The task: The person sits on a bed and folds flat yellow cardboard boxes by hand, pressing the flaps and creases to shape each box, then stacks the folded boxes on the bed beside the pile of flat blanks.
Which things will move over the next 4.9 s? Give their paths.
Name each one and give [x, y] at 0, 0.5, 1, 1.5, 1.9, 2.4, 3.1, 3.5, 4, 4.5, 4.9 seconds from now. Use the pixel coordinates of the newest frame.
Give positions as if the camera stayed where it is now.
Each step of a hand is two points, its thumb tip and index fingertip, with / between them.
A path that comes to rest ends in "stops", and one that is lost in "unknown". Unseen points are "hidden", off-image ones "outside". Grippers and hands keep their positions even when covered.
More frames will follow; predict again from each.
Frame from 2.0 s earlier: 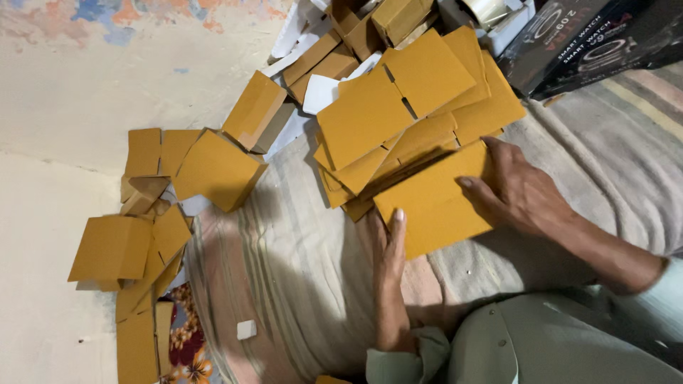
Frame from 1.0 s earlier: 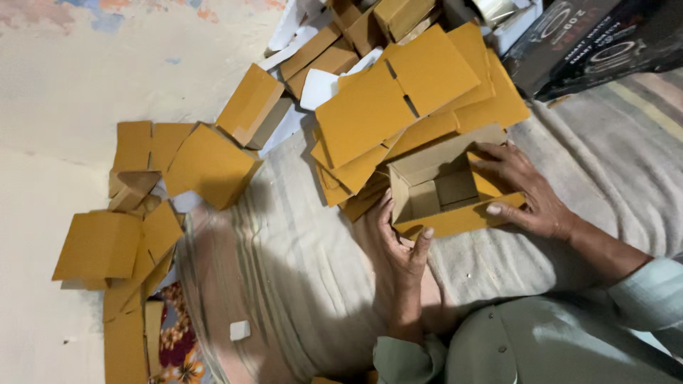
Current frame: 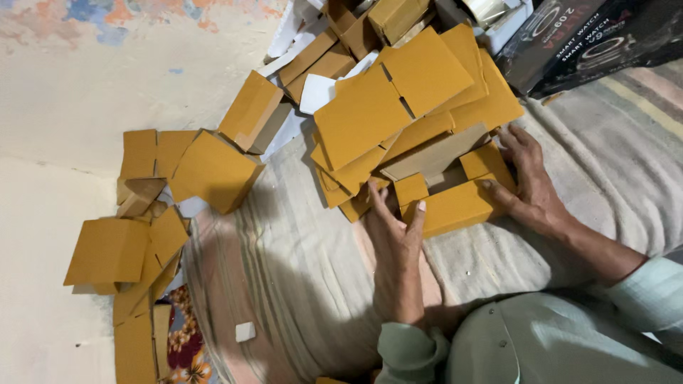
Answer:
yellow cardboard box: [446, 190] [444, 189] [463, 179] [461, 184] [448, 182] [455, 182] [440, 189] [445, 189] [446, 188] stops
left hand: [420, 209]/[373, 189] [409, 201]/[398, 178] [399, 218]/[398, 184] [422, 193]/[406, 170] [433, 193]/[422, 168] [416, 166]/[412, 161] [409, 172]/[403, 173] [406, 177]/[398, 174] [413, 176]/[402, 174] [437, 219]/[413, 191] [447, 228]/[415, 187]
right hand: [490, 185]/[502, 132] [464, 179]/[472, 139] [412, 210]/[411, 176] [436, 194]/[433, 157] [447, 189]/[444, 147] [425, 172]/[421, 158] [447, 156]/[448, 146] [460, 148]/[465, 138] [458, 147]/[469, 136] [459, 209]/[456, 154] [452, 229]/[435, 173]

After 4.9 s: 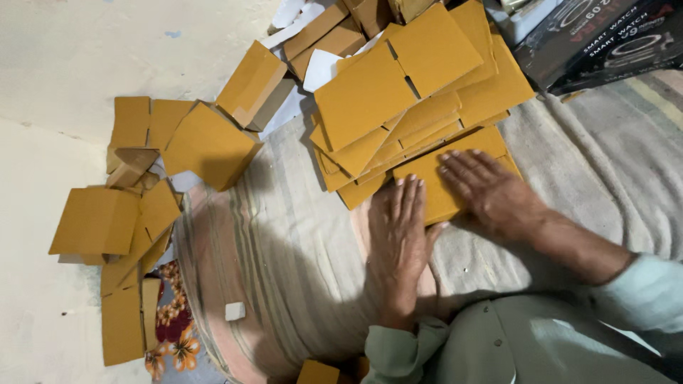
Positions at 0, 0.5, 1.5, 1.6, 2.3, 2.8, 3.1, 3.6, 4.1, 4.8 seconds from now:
yellow cardboard box: [450, 176] [451, 174] [452, 175] [448, 176] [417, 184] hidden hidden hidden hidden hidden
yellow cardboard box: [398, 73] [398, 73] [398, 73] [398, 73] [398, 73] [398, 73] [401, 72] [382, 97] [345, 141] [438, 191]
left hand: [448, 223]/[420, 178] [451, 221]/[429, 175] [428, 173]/[398, 155] [431, 176]/[387, 162] [363, 227]/[380, 205] [402, 202]/[398, 199] [417, 197]/[416, 190] [417, 200]/[416, 189] [410, 196]/[406, 191] [360, 220]/[366, 193]
right hand: [453, 225]/[442, 165] [449, 226]/[439, 166] [457, 163]/[459, 130] [466, 157]/[467, 124] [456, 170]/[464, 150] [389, 216]/[376, 185] [415, 73]/outside [398, 94]/[440, 42] [363, 133]/[382, 96] [498, 173]/[481, 139]

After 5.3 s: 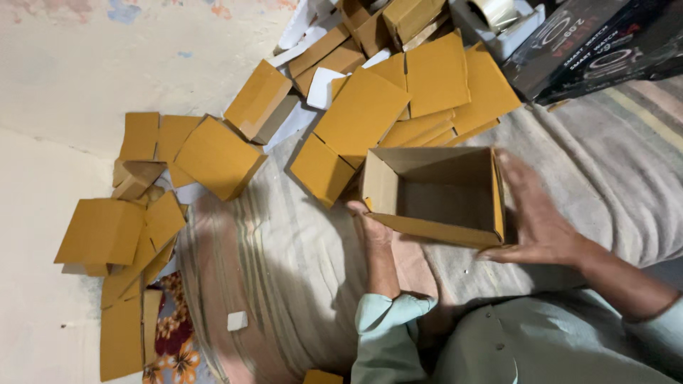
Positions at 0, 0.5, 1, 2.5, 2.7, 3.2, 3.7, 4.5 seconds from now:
yellow cardboard box: [435, 196] [426, 180] [424, 182] [432, 184] stops
left hand: [339, 198]/[364, 164] [354, 238]/[353, 179] [396, 205]/[400, 197] [406, 177]/[395, 153] [394, 174]/[384, 157] [399, 160]/[394, 164] [405, 153]/[402, 159] [403, 151]/[401, 156]
right hand: [486, 254]/[508, 152] [465, 215]/[454, 154] [460, 185]/[455, 140] [415, 186]/[413, 149] [430, 169]/[431, 130] [434, 146]/[442, 137] [420, 157]/[424, 147] [416, 163]/[419, 148]

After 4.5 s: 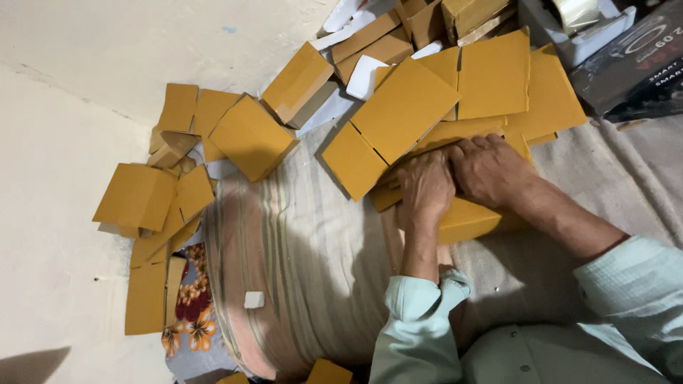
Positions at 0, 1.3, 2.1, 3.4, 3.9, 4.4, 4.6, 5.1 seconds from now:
yellow cardboard box: [470, 192] [471, 187] [473, 183] [471, 191] [472, 191] [475, 199] [483, 206] [466, 183]
left hand: [445, 154]/[441, 159] [462, 241]/[428, 190] [465, 234]/[439, 186] [450, 161]/[439, 159] [453, 163]/[440, 161] [429, 200]/[412, 183] [436, 211]/[419, 178] [448, 222]/[392, 184]
right hand: [458, 169]/[463, 153] [496, 227]/[478, 177] [501, 217]/[479, 177] [471, 170]/[480, 152] [471, 169]/[473, 138] [506, 183]/[527, 155] [516, 192]/[534, 154] [540, 226]/[526, 157]

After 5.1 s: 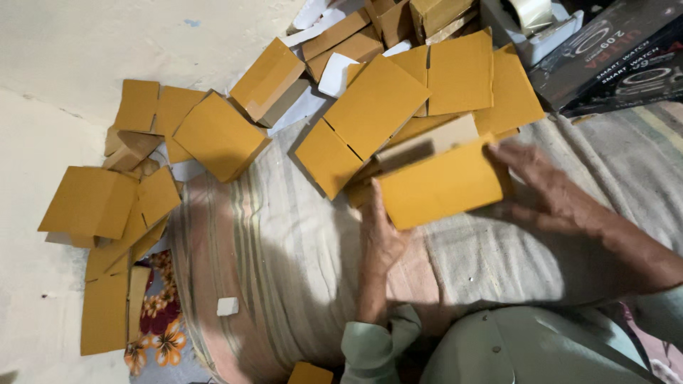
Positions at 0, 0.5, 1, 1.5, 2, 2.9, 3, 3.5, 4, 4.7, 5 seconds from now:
yellow cardboard box: [440, 176] [447, 201] [449, 203] [444, 205] [457, 202] [449, 207] [449, 208] [446, 210] [447, 209] [445, 210] [452, 205]
left hand: [423, 215]/[368, 179] [415, 215]/[372, 185] [409, 221]/[395, 190] [406, 224]/[396, 192] [391, 222]/[388, 192] [415, 190]/[401, 186] [432, 187]/[417, 186] [412, 186]/[406, 187] [423, 190]/[405, 179] [415, 203]/[390, 185] [436, 199]/[409, 180]
right hand: [508, 215]/[494, 149] [489, 205]/[500, 149] [449, 213]/[463, 168] [441, 202]/[444, 162] [396, 224]/[390, 188] [463, 184]/[480, 165] [450, 186]/[464, 171] [453, 176]/[464, 171] [441, 186]/[451, 159] [452, 194]/[460, 155] [470, 185]/[481, 146]

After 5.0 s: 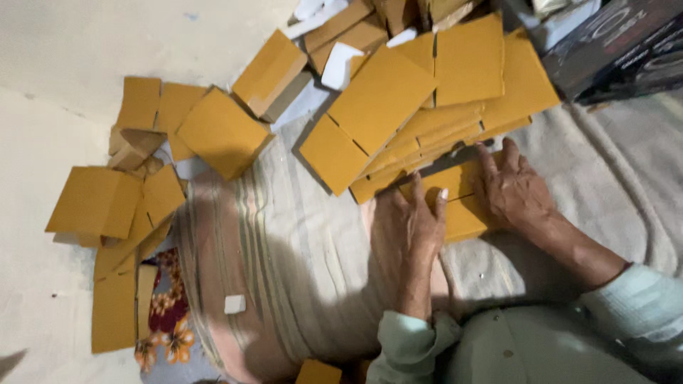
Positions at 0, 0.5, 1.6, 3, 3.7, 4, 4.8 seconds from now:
yellow cardboard box: [461, 198] [465, 191] [466, 194] [466, 194] [471, 190] [467, 190] [472, 187]
left hand: [445, 193]/[415, 174] [440, 184]/[420, 167] [445, 172]/[426, 174] [442, 171]/[427, 173] [467, 216]/[452, 185] [445, 228]/[429, 198] [463, 238]/[439, 198]
right hand: [480, 179]/[491, 137] [485, 171]/[489, 135] [470, 167]/[493, 153] [472, 166]/[489, 152] [471, 211]/[471, 171] [509, 199]/[514, 155] [476, 237]/[472, 189]

